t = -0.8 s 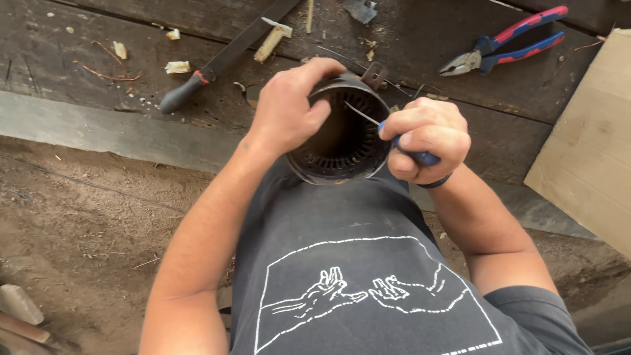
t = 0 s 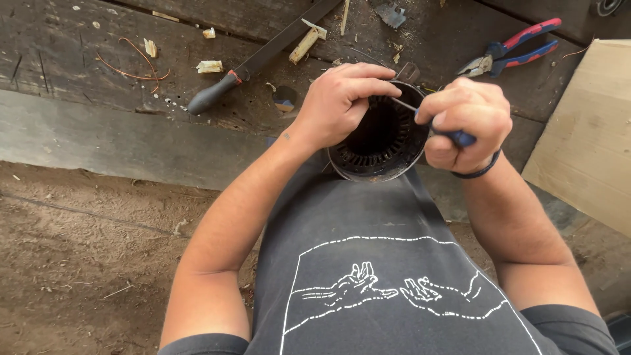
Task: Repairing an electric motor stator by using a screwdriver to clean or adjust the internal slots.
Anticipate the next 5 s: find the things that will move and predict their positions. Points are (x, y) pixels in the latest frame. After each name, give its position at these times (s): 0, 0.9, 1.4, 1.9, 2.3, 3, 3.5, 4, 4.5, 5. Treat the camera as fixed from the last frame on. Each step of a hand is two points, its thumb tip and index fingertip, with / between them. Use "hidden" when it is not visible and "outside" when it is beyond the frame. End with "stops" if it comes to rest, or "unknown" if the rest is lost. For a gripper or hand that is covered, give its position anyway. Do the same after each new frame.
cylindrical metal motor stator: (376, 130) (380, 131) (378, 133) (374, 133) (375, 114) (380, 114) (382, 111) stops
blue-handled screwdriver: (432, 120) (434, 117) (432, 118) (418, 118) (362, 135) (361, 143) (372, 139) (370, 135) (370, 135) hidden
left hand: (362, 98)/(396, 94) (364, 96)/(398, 96) (366, 95)/(396, 98) (369, 101)/(393, 99) (359, 150)/(366, 137) (366, 127)/(378, 116) (371, 127)/(382, 116) (371, 124)/(381, 113) (372, 124)/(381, 115) (383, 119)/(388, 93)
right hand: (436, 143)/(442, 128) (437, 143)/(437, 113) (438, 146)/(438, 110) (407, 141)/(410, 110) (322, 211)/(317, 207) (321, 219)/(328, 205) (330, 211)/(337, 200) (327, 203)/(334, 195) (326, 198)/(333, 190) (351, 200)/(356, 189)

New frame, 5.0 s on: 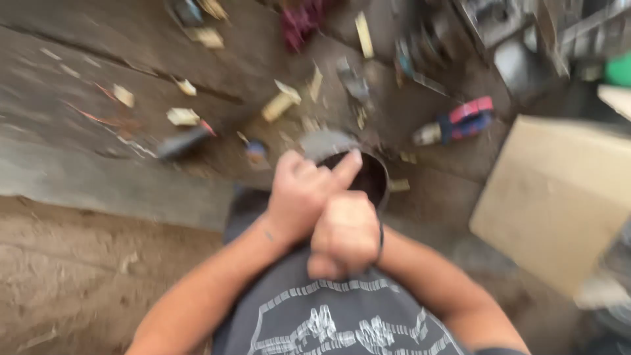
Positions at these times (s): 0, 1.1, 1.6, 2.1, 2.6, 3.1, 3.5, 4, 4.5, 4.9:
blue-handled screwdriver: hidden (348, 185) (400, 212) (377, 219) (377, 217) (376, 217) (382, 215) (383, 194) (391, 178) (407, 186)
left hand: (344, 181)/(350, 158) (327, 167)/(344, 134) (322, 159)/(355, 141) (336, 164)/(349, 127) (342, 165)/(344, 135) stops
right hand: (309, 264)/(316, 250) (339, 187)/(335, 183) (407, 247)/(416, 247) (379, 253)/(374, 257) (378, 246)/(376, 254) (374, 245)/(376, 254) (378, 242)/(381, 250) (369, 210)/(372, 215) (390, 201)/(396, 204) (424, 207)/(417, 205)

